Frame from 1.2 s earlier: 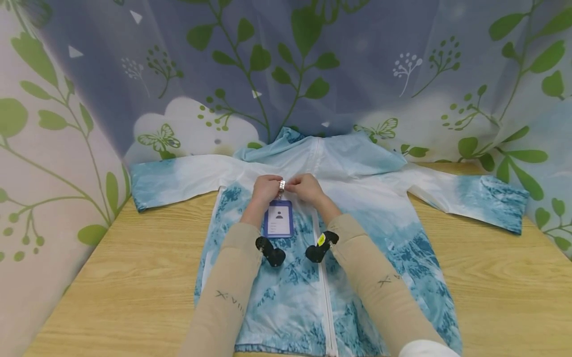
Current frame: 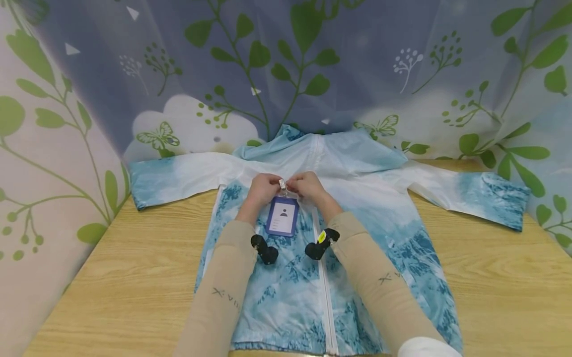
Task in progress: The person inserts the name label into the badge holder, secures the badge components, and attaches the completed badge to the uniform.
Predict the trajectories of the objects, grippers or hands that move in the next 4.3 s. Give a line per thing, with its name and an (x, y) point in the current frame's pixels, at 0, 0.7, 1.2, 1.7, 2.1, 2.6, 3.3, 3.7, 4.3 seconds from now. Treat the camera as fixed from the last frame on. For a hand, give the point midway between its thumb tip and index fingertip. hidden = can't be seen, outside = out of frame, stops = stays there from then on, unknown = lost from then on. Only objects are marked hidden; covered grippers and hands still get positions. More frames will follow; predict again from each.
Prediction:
left hand: (282, 182) (282, 181) (283, 185) (282, 184) (282, 184) (282, 183) (282, 182) (278, 181) (267, 181)
right hand: (288, 183) (289, 182) (289, 181) (288, 181) (288, 181) (289, 181) (290, 183) (294, 182) (308, 184)

